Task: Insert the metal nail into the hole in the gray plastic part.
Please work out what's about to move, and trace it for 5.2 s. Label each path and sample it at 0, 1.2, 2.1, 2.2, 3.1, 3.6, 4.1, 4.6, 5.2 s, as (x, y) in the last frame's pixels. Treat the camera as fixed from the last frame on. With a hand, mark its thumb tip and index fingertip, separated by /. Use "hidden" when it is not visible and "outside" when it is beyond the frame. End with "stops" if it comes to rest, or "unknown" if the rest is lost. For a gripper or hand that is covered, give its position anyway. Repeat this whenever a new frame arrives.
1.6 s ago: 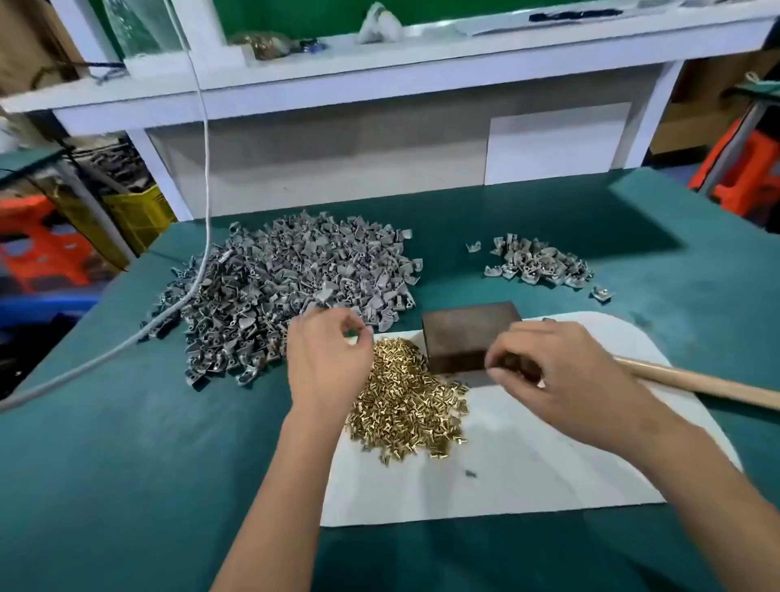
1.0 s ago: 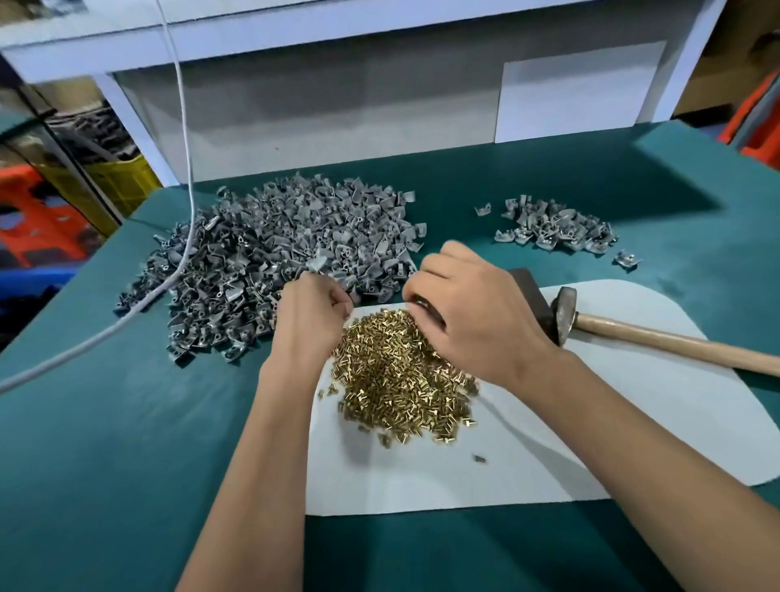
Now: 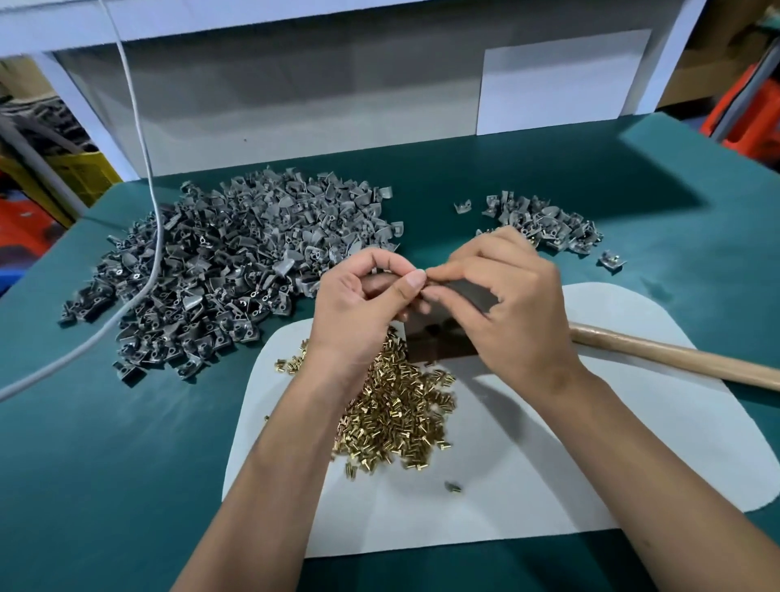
gray plastic part: hidden hidden (407, 278) (410, 278) (436, 294) (433, 299) (431, 299) (431, 290) (433, 287)
left hand: (422, 278)/(414, 277) (345, 302)/(344, 299) (418, 292)/(399, 264) (422, 292)/(405, 253) (446, 311)/(437, 276) (445, 316)/(433, 286) (446, 315)/(432, 286) (441, 302)/(432, 277) (439, 312)/(431, 278)
right hand: (427, 283)/(436, 272) (485, 265)/(476, 266) (478, 277)/(463, 266) (475, 276)/(461, 264) (455, 289)/(461, 259) (447, 298)/(459, 268) (447, 299)/(454, 282) (449, 285)/(445, 284) (446, 290)/(441, 293)

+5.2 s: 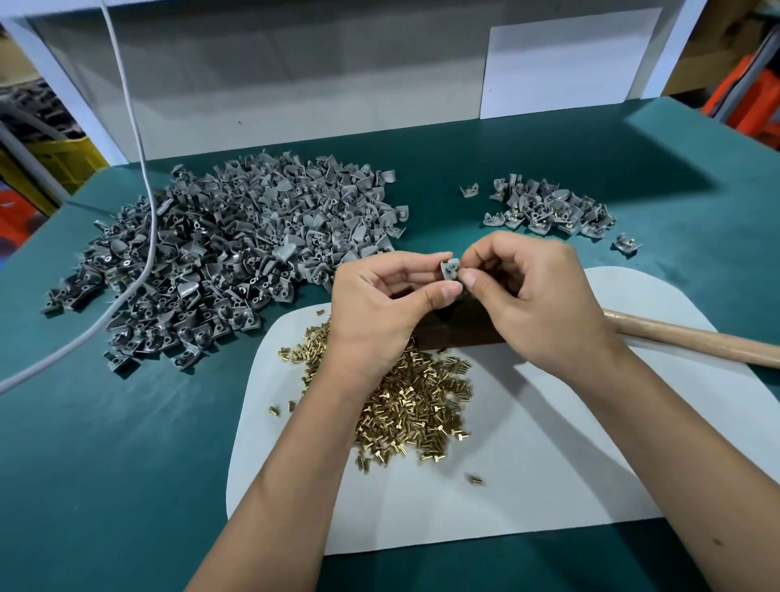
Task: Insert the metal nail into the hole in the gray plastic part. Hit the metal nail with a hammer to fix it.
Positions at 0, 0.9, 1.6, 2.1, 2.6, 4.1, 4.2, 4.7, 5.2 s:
hammer with wooden handle: (664, 333) (651, 332) (573, 216) (504, 245) (520, 224) (527, 209) (553, 176) (571, 264) (656, 326)
gray plastic part: (450, 269) (466, 275) (470, 294) (466, 296) (467, 293) (472, 288) (475, 292) (466, 288) (468, 287)
small brass nail: (455, 269) hidden (476, 290) (469, 295) (471, 292) (474, 289) (477, 293) (469, 287) (474, 284)
left hand: (455, 295)/(448, 259) (470, 278)/(469, 272) (462, 301)/(466, 296) (458, 302)/(457, 298) (461, 303)/(460, 298) (466, 302)/(465, 296) (467, 301)/(466, 294) (458, 288)/(465, 290) (459, 286)/(466, 289)
right hand: (464, 272)/(459, 275) (558, 275)/(568, 291) (550, 233)/(557, 252) (495, 257)/(519, 292) (513, 229)/(535, 257) (526, 214)/(543, 240) (530, 201)/(534, 221) (577, 282)/(591, 276) (491, 289)/(486, 265)

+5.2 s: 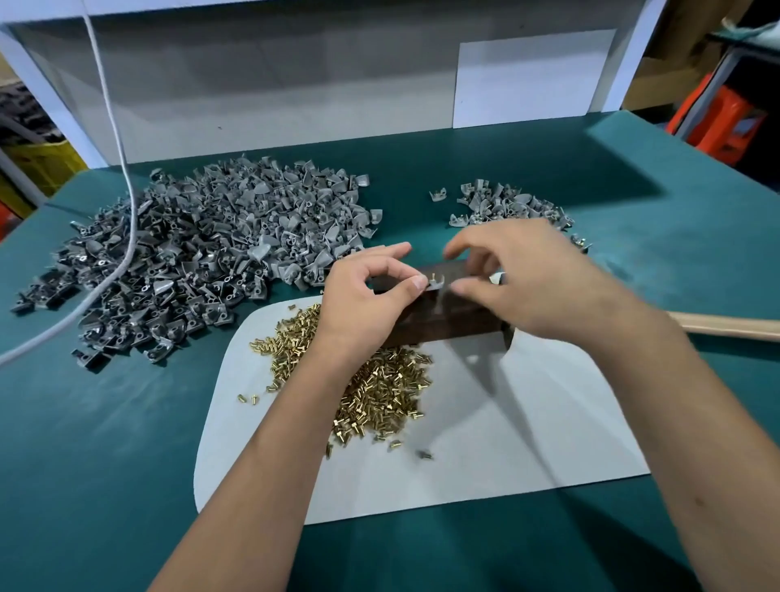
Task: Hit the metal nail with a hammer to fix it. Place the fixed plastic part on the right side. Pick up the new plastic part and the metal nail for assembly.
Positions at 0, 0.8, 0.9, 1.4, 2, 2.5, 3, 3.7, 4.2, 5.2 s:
gray plastic part: (434, 283) (475, 268) (480, 267) (508, 257) (508, 257) (508, 257) hidden hidden hidden hidden
gray plastic part: hidden hidden hidden hidden hidden hidden (313, 249) (393, 246) (417, 265) (413, 272)
left hand: (421, 281)/(426, 283) (380, 238)/(385, 254) (378, 234)/(385, 257) (236, 303)/(232, 293) (239, 311)/(253, 290) (240, 307)/(250, 308) (306, 252)/(299, 257) (397, 266)/(393, 231) (428, 290)/(413, 255) (428, 293)/(415, 261)
right hand: (449, 282)/(445, 260) (489, 214)/(486, 200) (484, 218)/(485, 204) (319, 346)/(311, 336) (342, 274)/(327, 282) (335, 277)/(331, 275) (347, 252)/(345, 271) (438, 255)/(419, 253) (429, 263)/(443, 237) (429, 272)/(442, 257)

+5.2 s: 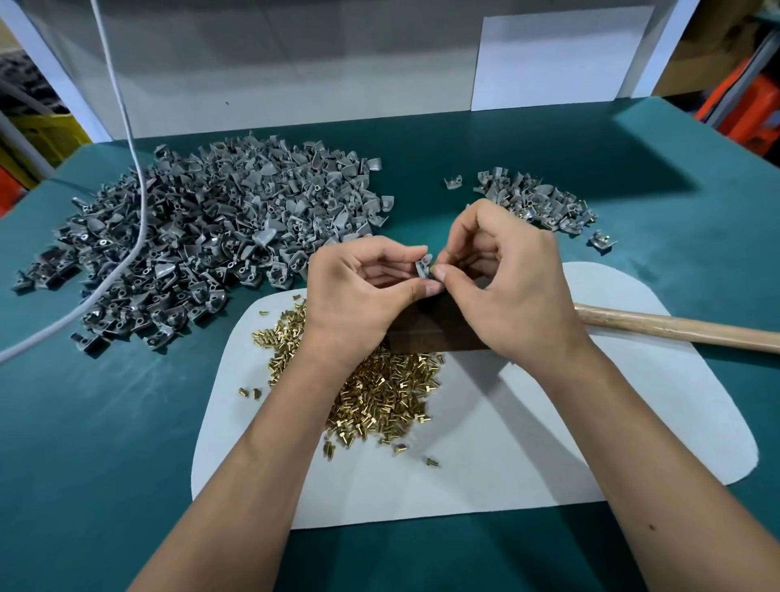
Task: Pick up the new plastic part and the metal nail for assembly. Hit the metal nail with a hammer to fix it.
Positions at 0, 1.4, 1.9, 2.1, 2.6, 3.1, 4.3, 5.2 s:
hammer with wooden handle: (652, 325) (652, 325) (652, 325) (652, 325) (652, 325) (652, 325) (508, 212) (491, 194)
gray plastic part: (424, 266) (439, 243) (437, 245) (437, 249) (445, 260) (429, 257) (446, 281) (449, 282)
small brass nail: hidden (450, 246) (439, 244) (440, 250) (439, 253) (437, 257) (446, 279) (445, 279)
left hand: (439, 290)/(426, 255) (431, 259)/(425, 239) (434, 257)/(431, 244) (431, 263)/(429, 251) (432, 272)/(433, 264) (440, 279)/(425, 262) (436, 287)/(431, 276) (435, 288)/(435, 282)
right hand: (441, 267)/(456, 252) (459, 245)/(456, 246) (456, 240)/(451, 242) (455, 245)/(448, 249) (457, 252)/(447, 259) (457, 244)/(441, 257) (510, 227)/(518, 254) (477, 210)/(488, 221)

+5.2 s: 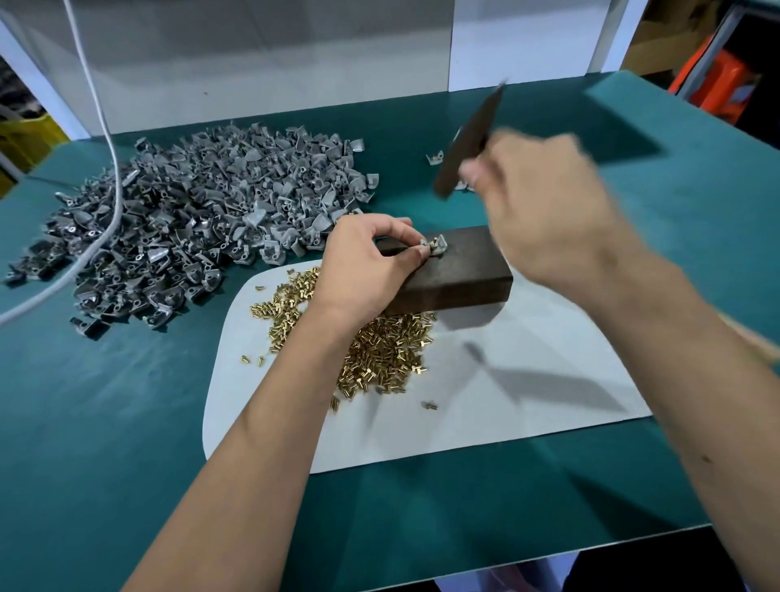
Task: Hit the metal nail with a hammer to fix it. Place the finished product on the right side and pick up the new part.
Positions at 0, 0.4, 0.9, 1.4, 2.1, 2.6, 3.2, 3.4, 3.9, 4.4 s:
hammer with wooden handle: (469, 143) (452, 197) (475, 146) (451, 205) (467, 196) (531, 284) (602, 288) stops
gray plastic part: (436, 245) (432, 247) (434, 248) (432, 251) (432, 247) (433, 246) (429, 234) (480, 192) hidden hidden
left hand: (423, 252)/(424, 247) (422, 252)/(423, 246) (422, 252)/(421, 248) (421, 254)/(418, 251) (421, 254)/(423, 250) (422, 247)/(427, 248) (410, 232)/(419, 230) (396, 213)/(399, 213) (316, 252)/(322, 235) (289, 259)/(302, 243)
right hand: (458, 167)/(470, 180) (455, 209)/(483, 230) (469, 172)/(484, 194) (450, 207)/(477, 228) (461, 201)/(477, 218) (545, 293)/(536, 280) (427, 239)/(424, 224) (461, 200)/(465, 186) (421, 219)/(411, 217) (317, 343)/(312, 327)

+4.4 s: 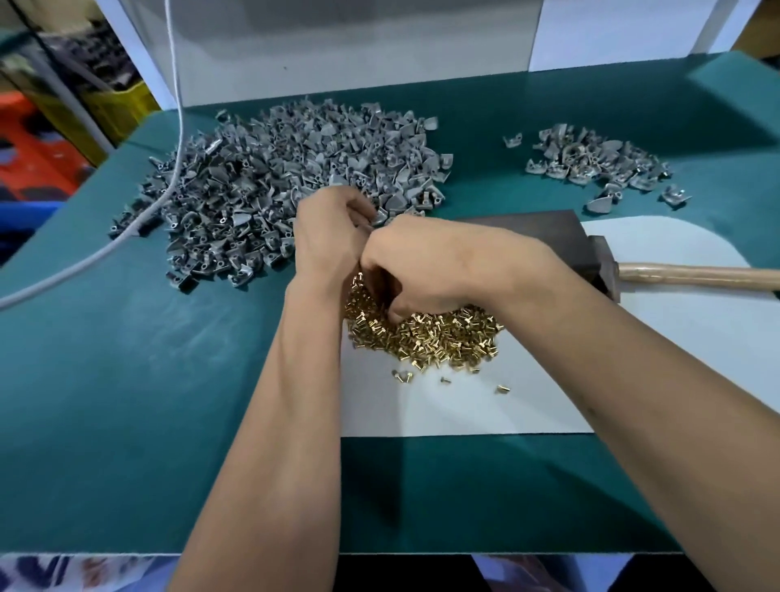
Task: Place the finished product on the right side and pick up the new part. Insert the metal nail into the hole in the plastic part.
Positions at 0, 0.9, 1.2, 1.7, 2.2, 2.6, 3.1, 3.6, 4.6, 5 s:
gray plastic part: hidden (428, 171) (445, 183) (489, 194) (504, 200) (508, 206) (508, 205) (506, 198) (502, 200) (505, 209)
left hand: (361, 232)/(375, 217) (420, 179)/(424, 168) (439, 180)/(446, 170) (488, 206)/(486, 180) (497, 219)/(501, 198) (497, 219)/(508, 204) (502, 225)/(501, 188) (505, 212)/(503, 198) (509, 229)/(497, 201) (517, 231)/(505, 212)
right hand: (387, 314)/(383, 298) (491, 206)/(477, 202) (530, 191)/(523, 183) (520, 198)/(537, 180) (520, 198)/(537, 179) (527, 210)/(548, 185) (526, 205)/(545, 183) (523, 189)/(515, 186) (523, 201)/(519, 207) (525, 212)/(519, 212)

